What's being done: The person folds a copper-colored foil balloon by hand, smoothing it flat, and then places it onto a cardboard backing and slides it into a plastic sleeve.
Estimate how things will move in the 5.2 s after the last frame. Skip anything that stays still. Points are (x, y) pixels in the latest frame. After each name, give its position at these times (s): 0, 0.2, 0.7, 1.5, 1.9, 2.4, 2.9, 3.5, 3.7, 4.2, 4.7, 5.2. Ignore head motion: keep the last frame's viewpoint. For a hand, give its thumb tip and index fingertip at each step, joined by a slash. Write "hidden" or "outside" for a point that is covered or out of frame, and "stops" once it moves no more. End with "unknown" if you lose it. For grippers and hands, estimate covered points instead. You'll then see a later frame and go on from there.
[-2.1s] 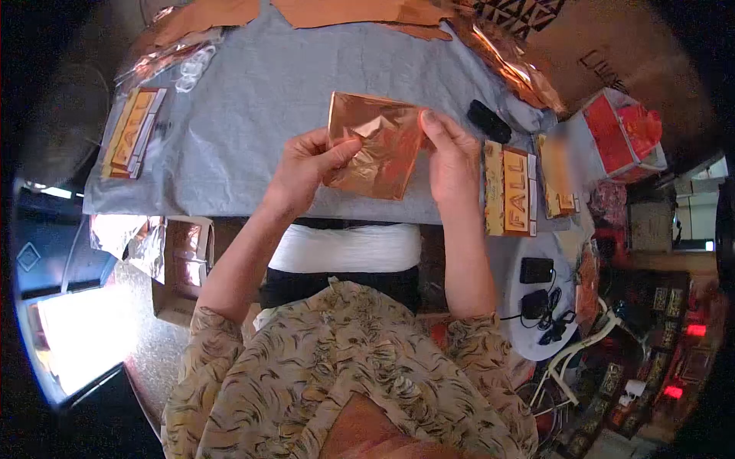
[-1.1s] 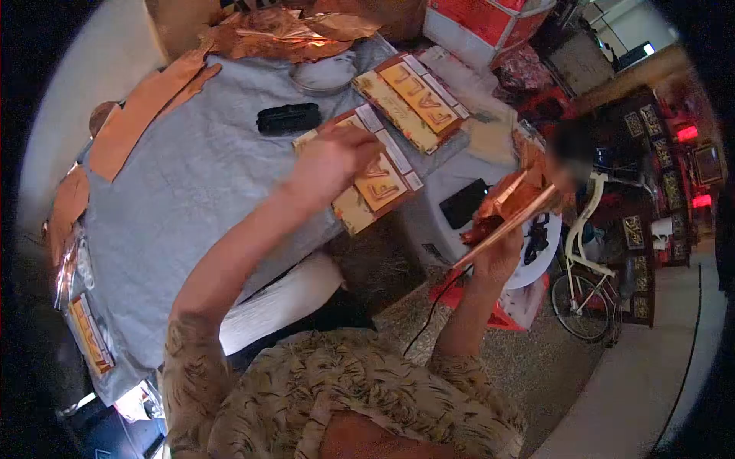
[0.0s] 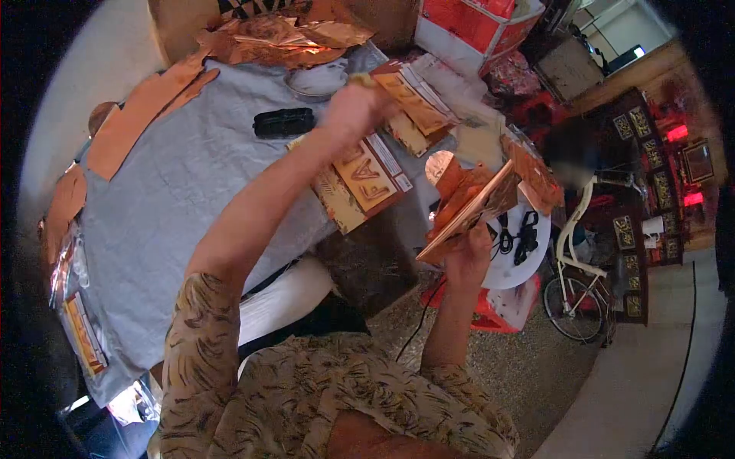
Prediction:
folded copper foil balloon: (465, 207) (451, 202) (276, 188) (175, 282) (199, 282) (166, 280) (166, 276) (168, 275) (164, 277) (168, 279) stops
cardboard backing card: (408, 100) (357, 49) (170, 244) (171, 276) stops
left hand: (392, 109)/(387, 100) (308, 30)/(305, 30) (131, 274)/(130, 249) (144, 308)/(151, 294) (155, 322)/(161, 306) (153, 293)/(163, 289) (157, 284)/(166, 282) (142, 292)/(138, 283) (177, 306)/(150, 265) (179, 310)/(145, 261) (175, 314)/(139, 260) (189, 296)/(157, 242)
right hand: (475, 233)/(469, 203) (465, 236)/(452, 198) (311, 222)/(284, 189) (201, 271)/(187, 249) (216, 281)/(208, 269) (182, 265)/(187, 260) (187, 272)/(163, 247) (188, 274)/(164, 248) (190, 275)/(166, 248) (200, 283)/(166, 247) stops

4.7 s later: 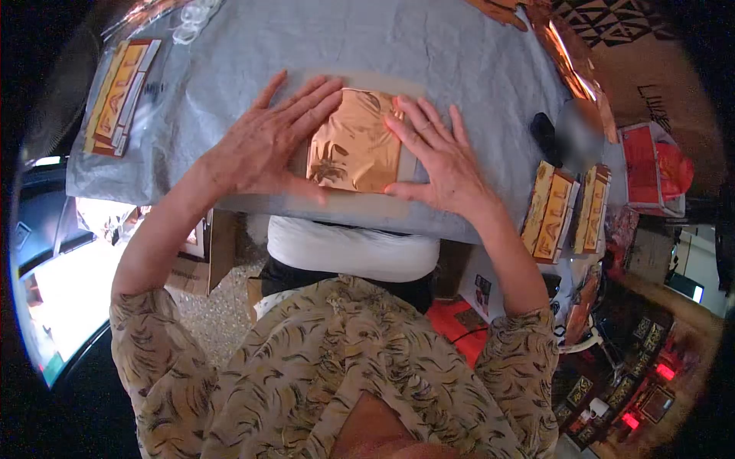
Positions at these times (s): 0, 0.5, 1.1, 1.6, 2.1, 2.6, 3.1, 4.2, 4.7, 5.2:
folded copper foil balloon: (356, 141) (361, 143) (357, 143) (374, 134) (462, 148) (427, 151) (424, 151) (448, 162) (443, 160) (447, 165)
cardboard backing card: (354, 145) (354, 145) (354, 145) (370, 140) (396, 166) (405, 156) (404, 154) (425, 166) (426, 164) (416, 165)
small white ribbon coil: hidden hidden hidden hidden hidden hidden hidden (250, 135) (334, 223) hidden
left hand: (323, 191)/(344, 91) (369, 191)/(395, 104) (363, 194)/(388, 103) (359, 145)/(345, 63) (364, 144)/(375, 162) (213, 55)/(215, 49) (188, 17)/(180, 23) (244, 144)/(223, 129) (330, 237)/(323, 219) (351, 224)/(352, 207)
right hand: (391, 191)/(390, 116) (392, 187)/(392, 115) (416, 133)/(414, 128) (416, 147)/(410, 143) (482, 189)/(451, 136) (456, 176)/(446, 165) (456, 175)/(444, 163) (470, 192)/(460, 180) (467, 194)/(457, 171) (458, 198)/(444, 184)

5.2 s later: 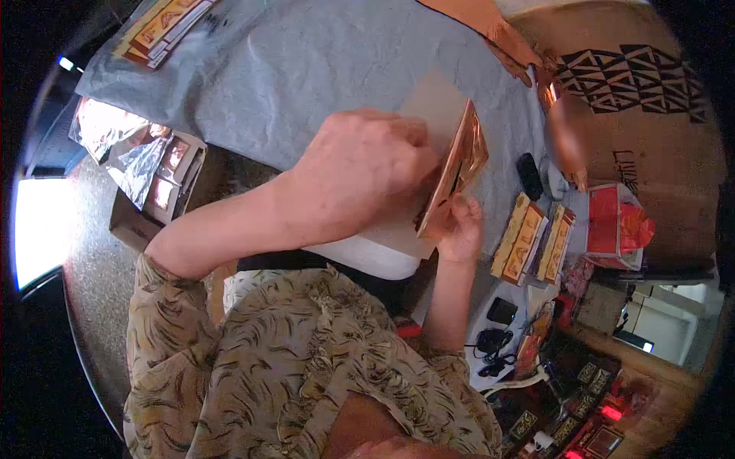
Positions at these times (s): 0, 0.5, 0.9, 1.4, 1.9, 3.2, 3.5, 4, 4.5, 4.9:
folded copper foil balloon: (457, 170) (445, 170) (469, 182) (482, 213) (443, 208) (472, 184) (469, 165) (457, 136) (437, 118) (444, 124)
cardboard backing card: (433, 164) (437, 166) (476, 183) (482, 212) (444, 206) (470, 185) (466, 164) (450, 134) (429, 117) (436, 122)
left hand: (398, 181)/(403, 168) (416, 171)/(411, 149) (458, 180)/(444, 173) (464, 211)/(458, 205) (563, 173)/(562, 168) (529, 140)/(534, 137) (441, 78)/(446, 73) (173, 37)/(174, 30) (184, 57)/(195, 41) (182, 33)/(179, 33)
right hand: (462, 198)/(451, 185) (466, 203)/(461, 186) (484, 212)/(481, 201) (492, 236)/(481, 228) (459, 236)/(450, 232) (491, 208)/(482, 200) (485, 193)/(474, 189) (479, 161)/(471, 153) (461, 145)/(453, 138) (470, 149)/(459, 146)

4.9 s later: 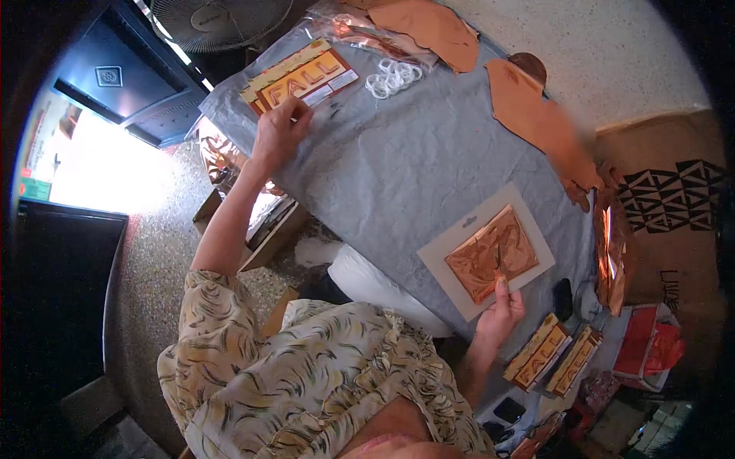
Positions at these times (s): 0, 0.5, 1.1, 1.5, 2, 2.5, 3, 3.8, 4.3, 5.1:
folded copper foil balloon: (493, 254) (500, 268) (511, 288) (505, 288) (497, 295) (485, 294) (497, 284) (496, 277) (499, 278) (490, 273)
cardboard backing card: (487, 251) (496, 266) (508, 287) (501, 286) (494, 293) (483, 294) (491, 284) (494, 279) (498, 279) (488, 273)
clear plastic sleeve: hidden (296, 92) (446, 215) (467, 238) (460, 217) (460, 218) (453, 222) (453, 231) (451, 230) (450, 226)
left hand: (306, 114)/(304, 112) (304, 57)/(303, 59) (489, 228)/(485, 219) (459, 269)/(461, 246) (461, 249)/(462, 237) (460, 244)/(458, 237) (457, 256)/(457, 250) (469, 267)/(464, 262) stops
right hand: (505, 279)/(500, 273) (510, 295)/(507, 289) (519, 313)/(518, 303) (515, 312)/(514, 301) (509, 316)/(506, 306) (499, 315)/(496, 307) (511, 306)/(507, 298) (509, 300)/(508, 292) (513, 299)/(511, 293) (504, 293)/(502, 287)

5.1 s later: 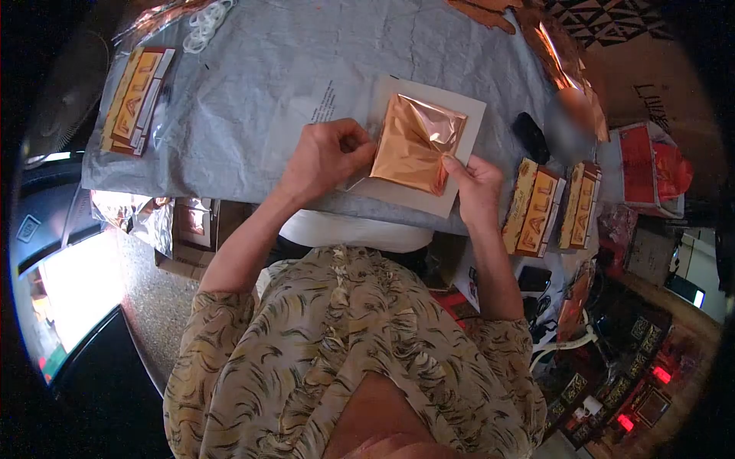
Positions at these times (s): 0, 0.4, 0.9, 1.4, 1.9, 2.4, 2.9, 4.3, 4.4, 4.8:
folded copper foil balloon: (417, 143) (415, 141) (398, 131) (378, 128) (349, 119) (379, 88) (345, 114) (370, 96) (367, 99) (364, 102)
cardboard backing card: (415, 145) (413, 143) (397, 134) (377, 131) (348, 123) (372, 91) (344, 114) (362, 99) stops
clear plastic sleeve: (324, 118) (323, 119) (318, 115) (305, 112) (292, 110) (329, 76) (321, 106) (350, 95) (348, 97) (345, 101)
right hand: (446, 159)/(442, 152) (444, 156)/(439, 150) (423, 147)/(418, 142) (407, 141)/(402, 139) (377, 132)/(372, 129) (419, 115)/(411, 113) (388, 142)/(379, 136) (405, 111)/(400, 108) (402, 112)/(396, 110) (418, 108)/(401, 105)

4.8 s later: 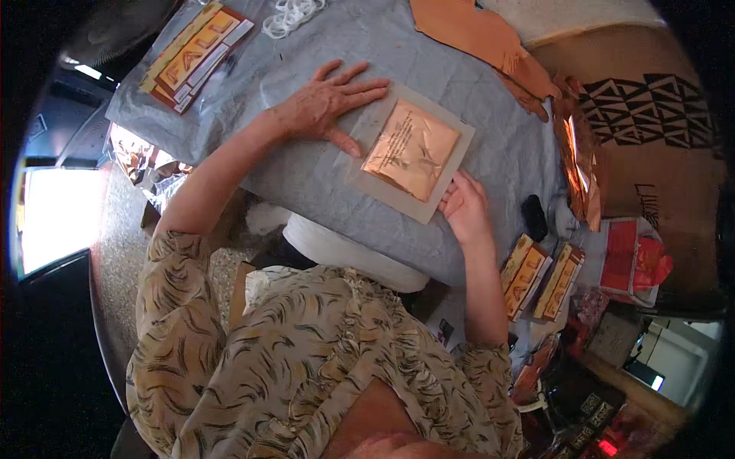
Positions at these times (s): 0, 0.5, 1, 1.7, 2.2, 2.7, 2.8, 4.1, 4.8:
folded copper foil balloon: (411, 150) (412, 149) (410, 151) (408, 150) (408, 151) (407, 150) (405, 149) (396, 144) (392, 143)
left hand: (349, 157)/(385, 87) (347, 160)/(384, 88) (347, 162)/(384, 86) (333, 168)/(385, 85) stops
right hand: (456, 171)/(441, 163) (454, 180)/(442, 170) (452, 180)/(440, 171) (445, 174)/(436, 169) (445, 172)/(438, 169) (443, 173)/(435, 168) (439, 172)/(432, 168) (408, 178)/(417, 139) (409, 181)/(405, 147)

